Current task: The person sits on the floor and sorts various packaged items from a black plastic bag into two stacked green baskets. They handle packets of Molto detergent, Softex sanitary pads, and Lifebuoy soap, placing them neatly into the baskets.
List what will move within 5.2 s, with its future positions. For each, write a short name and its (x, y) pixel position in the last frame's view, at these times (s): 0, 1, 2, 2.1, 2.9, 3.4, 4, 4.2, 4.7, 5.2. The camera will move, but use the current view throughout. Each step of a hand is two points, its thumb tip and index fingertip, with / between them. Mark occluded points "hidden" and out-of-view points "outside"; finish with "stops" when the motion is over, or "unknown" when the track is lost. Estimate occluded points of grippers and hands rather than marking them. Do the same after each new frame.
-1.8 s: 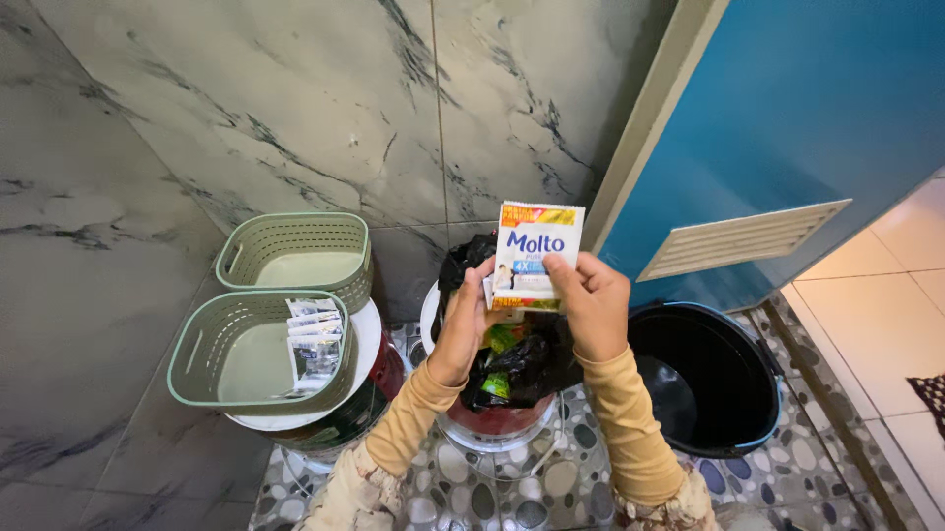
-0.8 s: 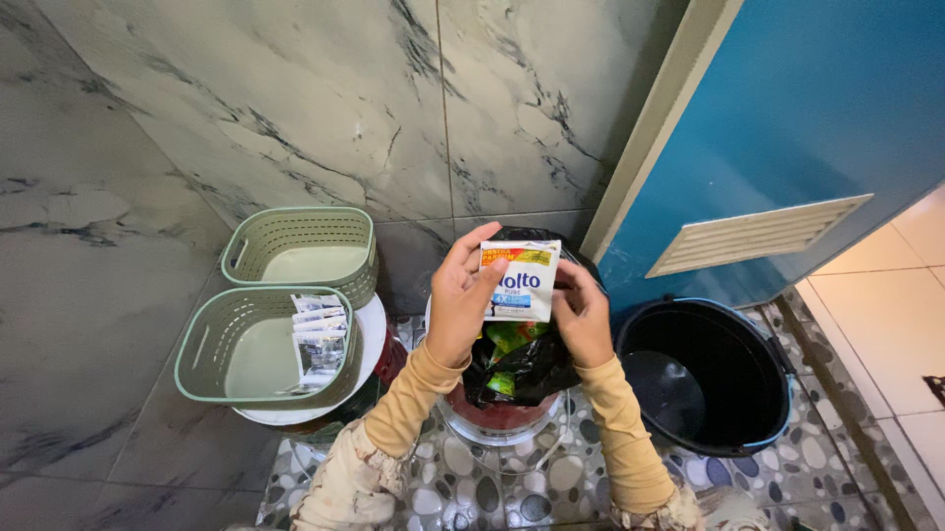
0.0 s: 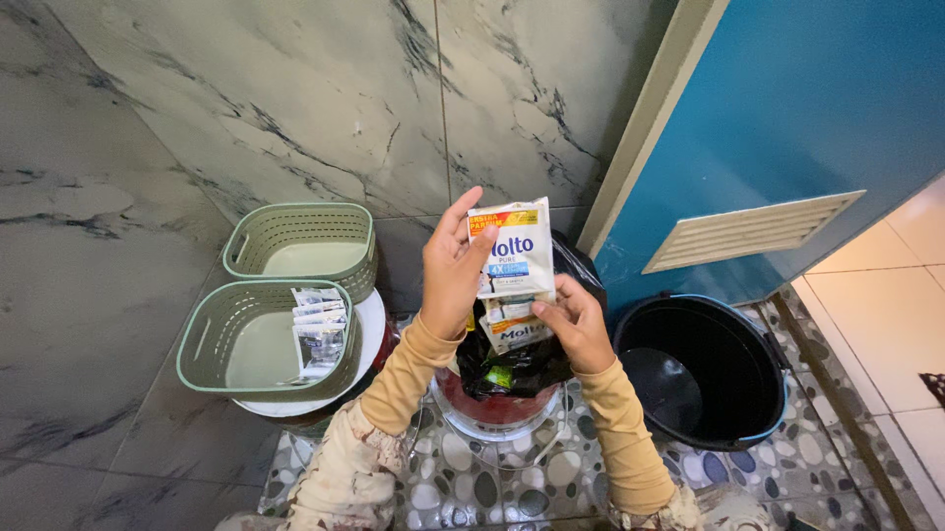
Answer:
strip of white Molto sachets: (512, 265) (544, 270) (515, 282) (517, 287) (515, 287) (507, 254) (515, 250) (518, 258) (515, 276) (517, 277)
left hand: (492, 229)/(482, 189) (534, 275)/(526, 242) (502, 290)/(501, 281) (507, 299)/(501, 285) (504, 296)/(489, 259) (508, 257)/(509, 244) (515, 253)/(516, 234) (517, 264)/(518, 248) (515, 281)/(518, 266) (516, 284)/(504, 253)
right hand: (536, 305)/(532, 283) (565, 270)/(559, 260) (541, 293)/(527, 289) (541, 285)/(527, 282) (534, 280)/(525, 271) (557, 279)/(533, 256) (525, 303)/(520, 304) (535, 293)/(531, 285) (553, 266)/(542, 261) (558, 256)/(542, 248)

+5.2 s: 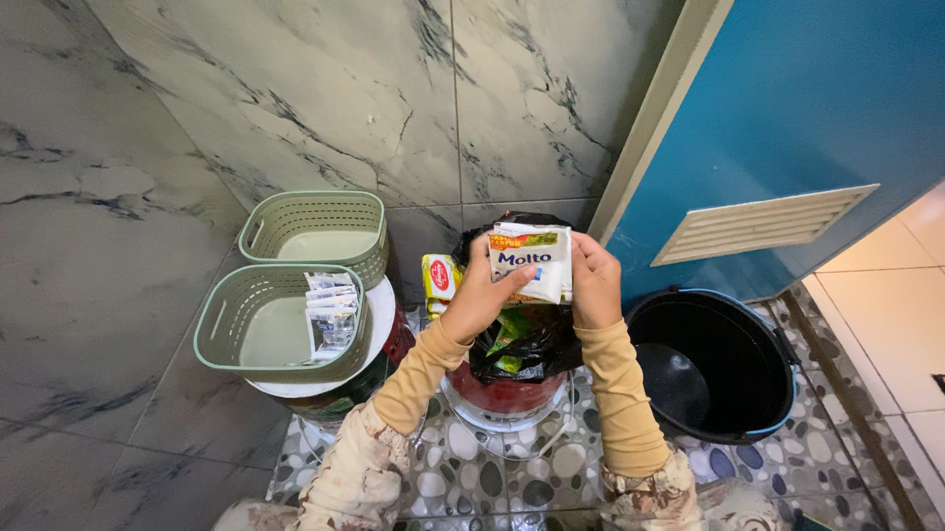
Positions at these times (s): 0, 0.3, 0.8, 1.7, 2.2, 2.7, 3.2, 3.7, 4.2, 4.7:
strip of white Molto sachets: (530, 264) (528, 248) (523, 239) (526, 255) (520, 248) (527, 251) (533, 249) (513, 259) (506, 265) (487, 244)
left hand: (530, 270)/(518, 241) (530, 254)/(518, 221) (520, 237)/(512, 212) (520, 258)/(515, 234) (516, 259)/(496, 215) (524, 251)/(507, 217) (530, 302)/(507, 233) (509, 297)/(496, 247) (511, 285)/(495, 249) (495, 255)/(476, 218)
right hand: (570, 243)/(555, 236) (574, 245)/(570, 210) (576, 259)/(545, 234) (550, 254)/(538, 244) (532, 249)/(541, 213) (543, 231)/(556, 204) (552, 228)/(573, 196) (524, 254)/(539, 217) (530, 256)/(545, 220) (510, 306)/(521, 263)

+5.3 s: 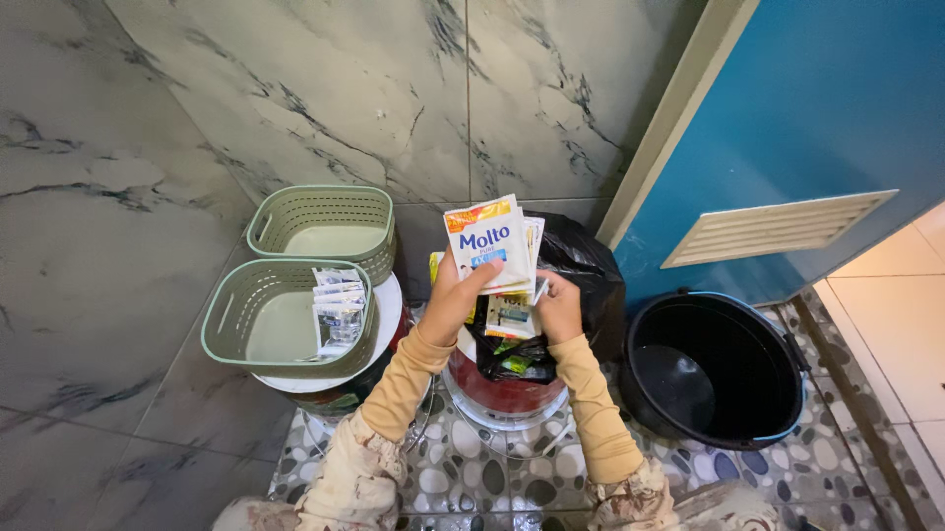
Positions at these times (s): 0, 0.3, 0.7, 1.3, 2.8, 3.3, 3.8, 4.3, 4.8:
strip of white Molto sachets: (495, 258) (494, 271) (496, 280) (500, 287) (315, 296) (304, 292) (294, 304) (294, 310) (311, 311)
left hand: (496, 264)/(491, 238) (496, 284)/(491, 253) (497, 295)/(485, 257) (503, 304)/(495, 266) (282, 337)/(283, 282) (306, 353)/(307, 326) (311, 324)/(321, 322) (297, 359)/(308, 307) (314, 366)/(300, 304)
right hand: (528, 287)/(521, 277) (529, 271)/(520, 258) (527, 264)/(512, 254) (535, 264)/(512, 261) (308, 308)/(323, 274) (298, 302)/(314, 273) (287, 320)/(307, 269) (294, 331)/(296, 288) (299, 341)/(299, 304)

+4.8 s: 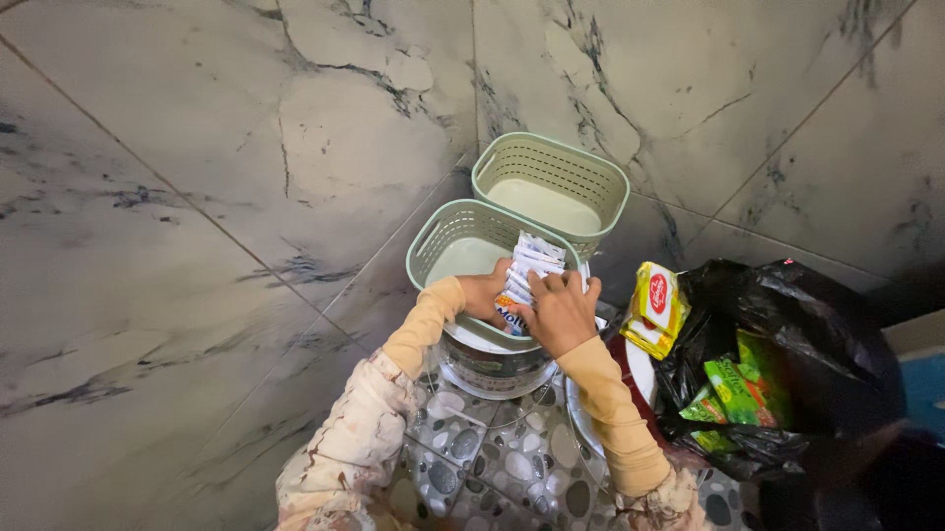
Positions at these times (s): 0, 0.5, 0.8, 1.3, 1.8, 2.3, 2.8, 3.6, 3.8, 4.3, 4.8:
left hand: (505, 332)/(511, 260) (506, 318)/(518, 243) (511, 313)/(538, 244) (502, 325)/(524, 229) (522, 325)/(551, 253) (492, 311)/(527, 237) (511, 311)/(521, 236) (521, 316)/(510, 250) (526, 322)/(516, 251) (538, 252)/(544, 225) (517, 234)/(556, 221)
right hand: (515, 310)/(531, 273) (527, 330)/(536, 281) (537, 317)/(538, 269) (612, 312)/(620, 266) (566, 319)/(574, 282) (533, 309)/(543, 286) (535, 306)/(544, 280) (558, 299)/(563, 274) (560, 301)/(565, 276) (590, 296)/(601, 266) (724, 308)/(685, 264)

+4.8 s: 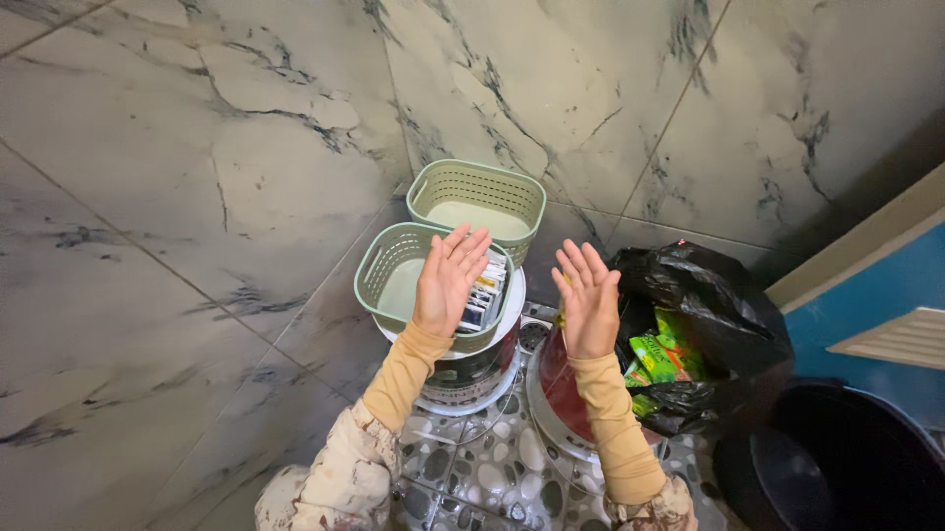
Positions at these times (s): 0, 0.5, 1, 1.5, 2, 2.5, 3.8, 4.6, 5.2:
strip of green Softex pad packets: (664, 355) (664, 355) (664, 355) (664, 355) (664, 355) (674, 367) (749, 314) (707, 299) (727, 343)
left hand: (433, 239)/(469, 225) (502, 248)/(537, 237) (570, 272)/(602, 266) (619, 303)/(643, 300) (643, 328)/(657, 331) (654, 356)/(657, 337) (661, 335)/(666, 321) (691, 268)/(682, 224) (667, 307)/(691, 279)
right hand: (616, 273)/(584, 244) (694, 295)/(655, 261) (788, 331)/(738, 295) (752, 345)/(736, 327) (686, 362)/(694, 337) (675, 364)/(682, 339) (867, 301)/(869, 284) (711, 352)/(715, 323) (764, 353)/(776, 328)

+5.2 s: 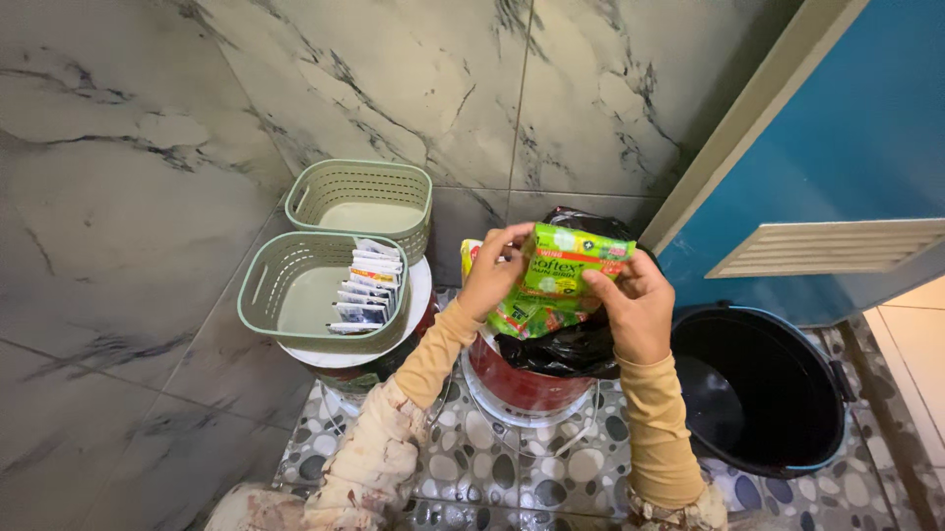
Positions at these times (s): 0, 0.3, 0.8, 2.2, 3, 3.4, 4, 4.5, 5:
strip of green Softex pad packets: (565, 274) (563, 265) (557, 260) (536, 259) (541, 277) (544, 269) (559, 233) (564, 216) (562, 235)
left hand: (522, 258)/(534, 227) (517, 269)/(532, 257) (537, 266)/(539, 248) (521, 259)/(520, 244) (535, 290)/(518, 253) (529, 281)/(514, 253) (550, 247)/(541, 228) (559, 236)/(548, 209) (546, 240)/(546, 222)
right hand: (587, 273)/(595, 249) (582, 262)/(595, 224) (570, 249)/(593, 212) (566, 262)/(557, 258) (589, 242)/(566, 242) (542, 277)/(556, 240) (566, 299)/(567, 264) (578, 295)/(578, 284) (593, 265)/(590, 252)

